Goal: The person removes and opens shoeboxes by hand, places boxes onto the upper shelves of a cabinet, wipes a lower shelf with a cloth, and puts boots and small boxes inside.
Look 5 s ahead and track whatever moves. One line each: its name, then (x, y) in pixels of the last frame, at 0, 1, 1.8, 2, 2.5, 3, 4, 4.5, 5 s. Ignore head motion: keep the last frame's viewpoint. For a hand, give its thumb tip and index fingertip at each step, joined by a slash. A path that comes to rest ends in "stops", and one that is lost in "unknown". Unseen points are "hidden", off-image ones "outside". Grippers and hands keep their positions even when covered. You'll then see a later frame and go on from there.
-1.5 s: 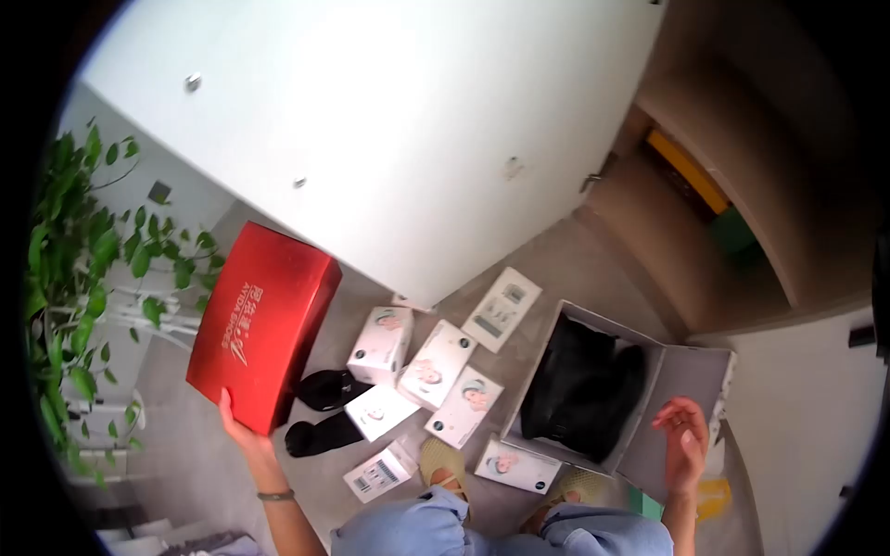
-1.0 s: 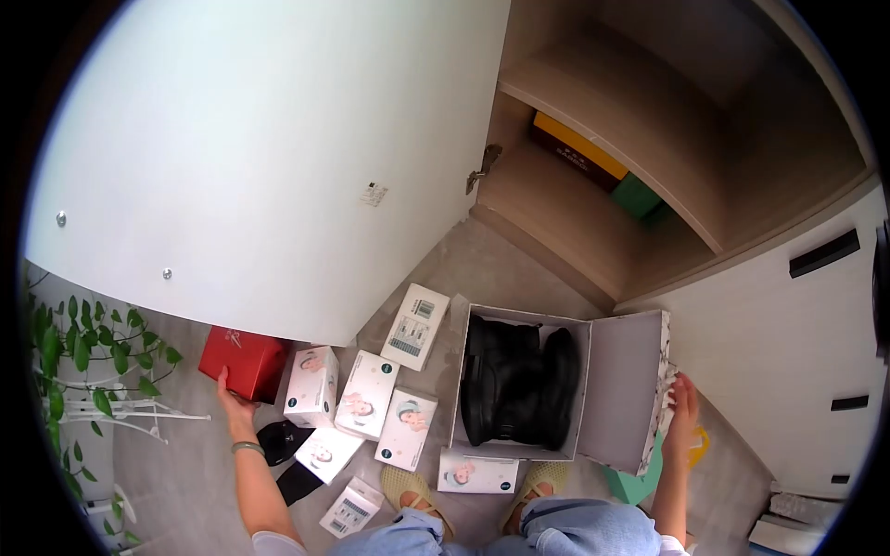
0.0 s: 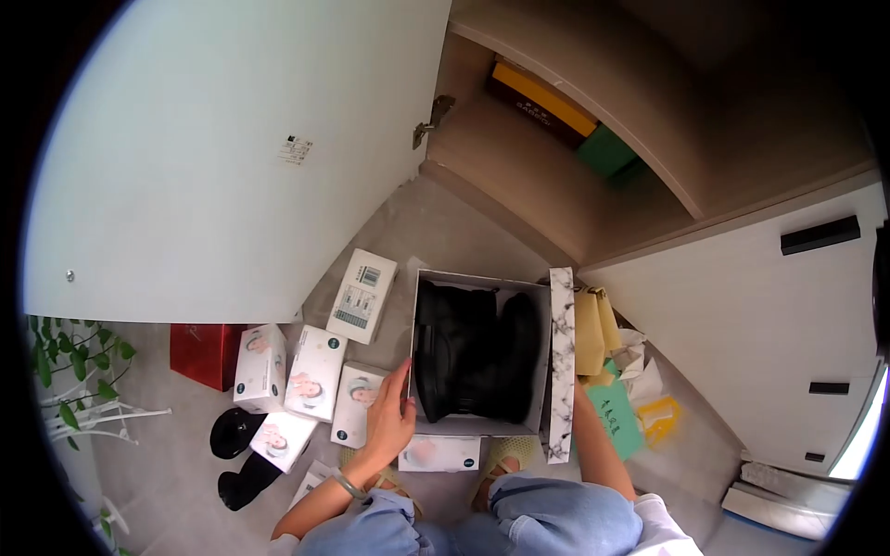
marble-patterned shoebox: (484, 354) (474, 351) (506, 343) stops
peach shoebox: hidden hidden hidden hidden (542, 114) (527, 267) (478, 337) (502, 342) (512, 339)
left hand: (407, 402)/(406, 361) (420, 391)/(404, 363) (417, 392)/(386, 358) (418, 392)/(387, 359) (418, 392)/(386, 358) (387, 382)/(375, 356) (541, 505)/(519, 406) (562, 555)/(603, 461) (450, 426)/(423, 379)
right hand: (559, 344)/(541, 339) (533, 350)/(546, 343) (567, 160)/(581, 136) (571, 125)/(586, 105) (550, 177)/(574, 158) (534, 390)/(568, 358) (602, 392)/(586, 368) (596, 398)/(589, 375) (582, 380)/(592, 348)

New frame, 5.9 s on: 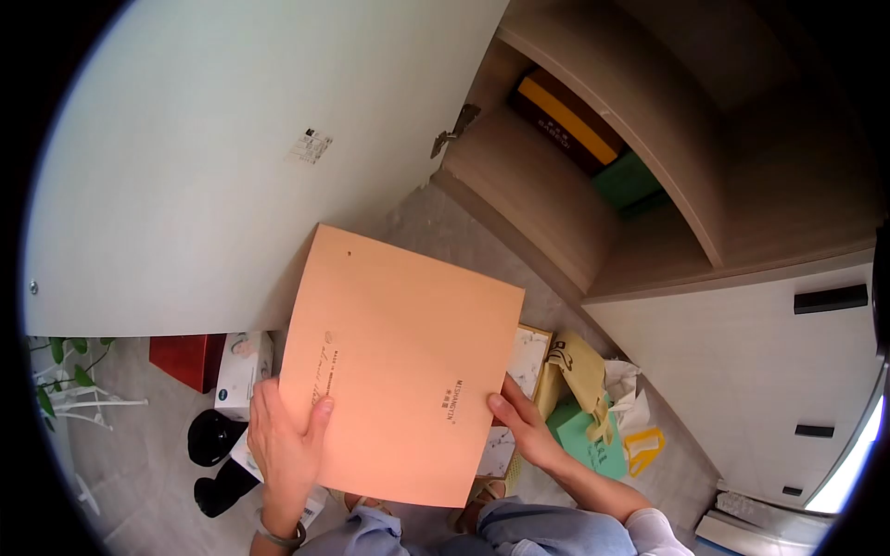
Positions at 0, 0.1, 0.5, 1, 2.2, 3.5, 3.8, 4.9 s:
peach shoebox: (403, 367) (402, 365) (401, 366) (398, 360) (396, 373) (409, 390) (470, 486) (470, 486)
brown SABEIQI shoebox base: (555, 131) (555, 131) (555, 131) (546, 129) (492, 247) (526, 319) (517, 325) (478, 354)
yellow shoebox lid: (569, 117) (569, 117) (569, 117) (551, 107) (534, 175) (570, 224) (511, 322) (596, 392)
left hand: (321, 406)/(282, 384) (327, 398)/(276, 357) (333, 401)/(276, 350) (328, 400)/(276, 350) (334, 402)/(274, 355) (355, 419)/(292, 369) (360, 418)/(357, 382) (291, 515)/(398, 424)
right hand: (493, 399)/(495, 363) (495, 382)/(496, 351) (560, 175)/(584, 148) (583, 138)/(588, 118) (558, 273)/(553, 221) (664, 312)/(620, 289) (628, 418)/(589, 384) (758, 293)/(709, 286)

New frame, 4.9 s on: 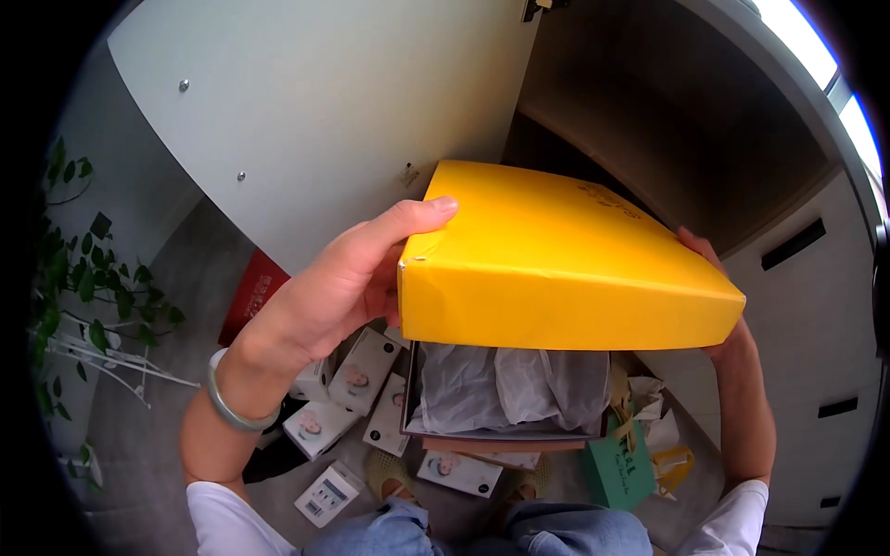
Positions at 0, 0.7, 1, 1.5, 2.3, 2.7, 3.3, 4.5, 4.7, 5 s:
brown SABEIQI shoebox base: (508, 389) (508, 389) (508, 389) (508, 389) hidden hidden hidden (609, 96) (619, 93) (627, 94)
yellow shoebox lid: (556, 257) (660, 224) (639, 234) (646, 227) (519, 311) (520, 315) (518, 324) (629, 66) (633, 74) (646, 82)
white tissue paper: (508, 389) (545, 342) (556, 338) (541, 310) hidden hidden hidden hidden hidden hidden
left hand: (441, 202)/(465, 237) (555, 292)/(562, 234) (559, 311)/(556, 285) (572, 379)/(571, 310) (420, 347)/(411, 337) (429, 363)/(410, 354) (432, 376)/(434, 342) (451, 301)/(475, 315) (431, 302)/(457, 316) (411, 319)/(420, 317)
right hand: (687, 231)/(656, 240) (684, 313)/(670, 326) (659, 315)/(654, 320) (660, 317)/(643, 329) (625, 354)/(604, 379) (620, 363)/(601, 390) (608, 372)/(591, 371) (649, 113)/(677, 101) (660, 113)/(680, 92) (628, 148)/(657, 113)

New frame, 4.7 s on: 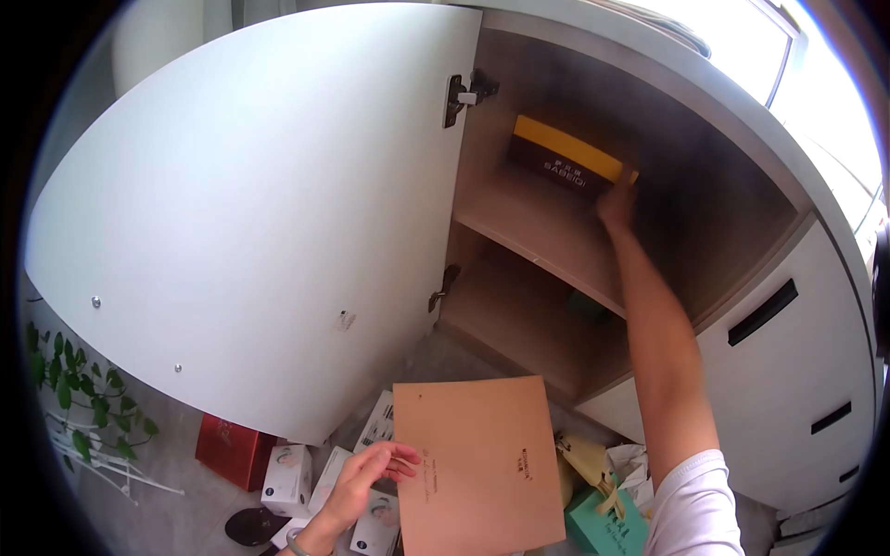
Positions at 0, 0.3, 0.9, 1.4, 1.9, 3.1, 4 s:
marble-patterned shoebox: outside outside outside outside outside (471, 471) (612, 273)
peach shoebox: (478, 464) (478, 464) (479, 467) (480, 467) (458, 466) (379, 513) (378, 491)
left hand: (386, 450)/(414, 454) (372, 458)/(381, 450) (417, 500)/(401, 481) (396, 500)/(401, 492) (381, 494)/(396, 488) outside/(334, 539) (407, 509)/(400, 480)
right hand: (605, 183)/(624, 156) (573, 252)/(602, 204) (554, 493)/(547, 489) (552, 513)/(546, 496) (556, 545)/(543, 524) (507, 513)/(487, 512) (693, 347)/(663, 333)

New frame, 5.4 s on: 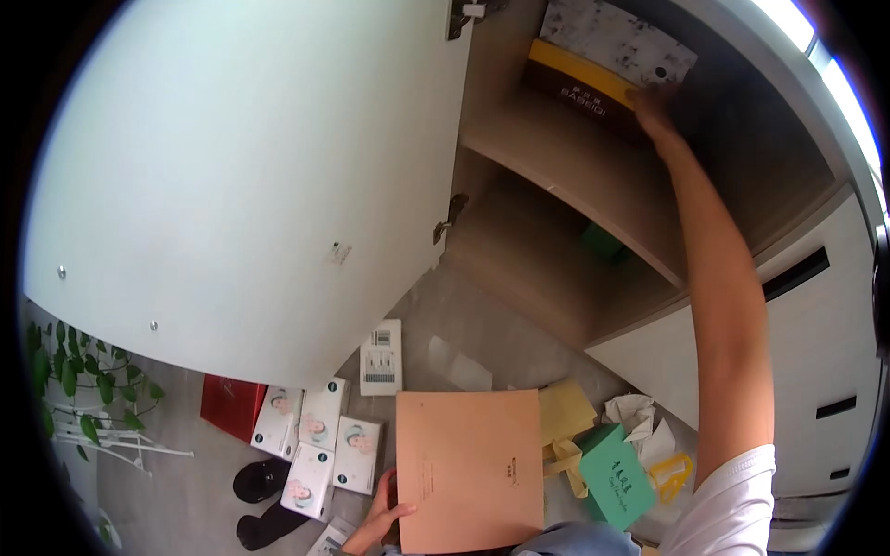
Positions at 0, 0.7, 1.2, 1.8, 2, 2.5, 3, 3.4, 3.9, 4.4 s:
peach shoebox: (469, 470) (452, 408) (441, 426) (438, 411) stops
green shoebox base: (602, 246) (602, 246) (602, 246) (608, 243) (610, 242) (543, 260) (348, 476) (364, 464) (437, 423) (430, 435)
green shoebox lid with gold label: (599, 234) (599, 234) (599, 234) (599, 228) (600, 227) (574, 233) (391, 425) (414, 428) (534, 381) (573, 372)
left hand: (413, 506)/(394, 470) (414, 433)/(405, 411) (403, 457)/(385, 431) (424, 461)/(391, 429) (424, 461)/(391, 427) (423, 460)/(391, 428) (335, 467)/(354, 450) (316, 444)/(344, 429) (373, 425)/(376, 406) (412, 442)/(384, 399)
right hand: (626, 91)/(655, 77) (532, 404)/(533, 392) (501, 453)/(506, 433) (611, 201)/(641, 189) (611, 203)/(639, 189) (565, 287)/(597, 255) (452, 524)/(433, 523) (445, 434)/(445, 417) (573, 391)/(545, 388) (574, 392)/(537, 387)

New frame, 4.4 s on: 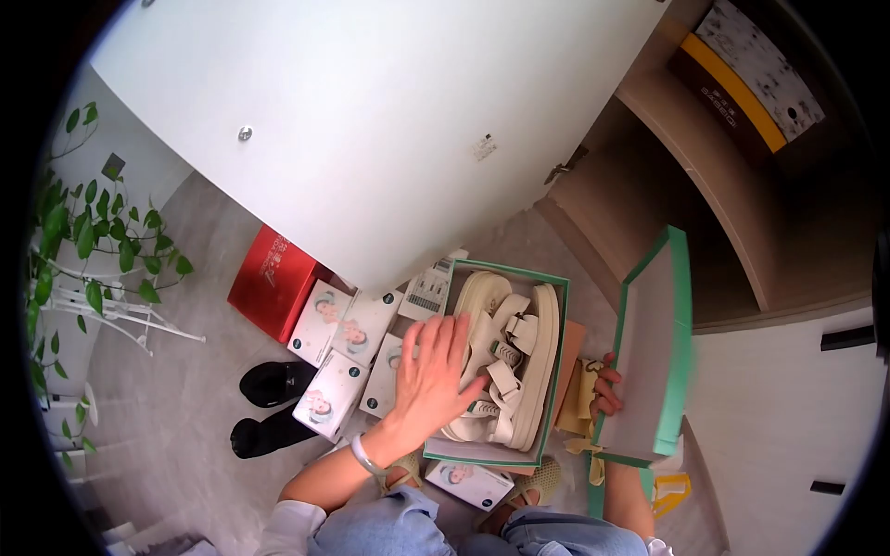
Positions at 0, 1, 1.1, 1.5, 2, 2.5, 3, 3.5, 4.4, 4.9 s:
green shoebox base: (501, 364) (501, 364) (501, 364) (501, 364) (501, 364) (501, 364) (501, 364) (501, 364) (422, 397) hidden
green shoebox lid with gold label: (649, 350) (600, 365) (600, 365) (600, 365) (600, 365) (600, 365) (600, 365) (584, 364) (503, 361) (500, 368)
cream platform sandal: (480, 334) (513, 372) (506, 374) (493, 387) (493, 387) (493, 387) (493, 387) (493, 387) hidden hidden
white shoe insert: hidden hidden hidden hidden hidden (686, 492) (656, 470) stops
left hand: (480, 377)/(469, 320) (481, 379)/(484, 312) (479, 379)/(481, 314) (520, 325)/(515, 314) (496, 326)/(507, 314) (509, 317)/(515, 286) (526, 374)/(555, 332) (530, 405)/(555, 353) (457, 362)/(438, 320) (462, 359)/(449, 333)
right hand: (646, 371)/(613, 355) (523, 379)/(545, 330) (521, 382)/(543, 330) (530, 385)/(546, 341) (539, 382)/(563, 343) (532, 376)/(565, 338) (607, 367)/(627, 347) (610, 386)/(601, 392) (549, 425)/(564, 383) (561, 389)/(564, 371)

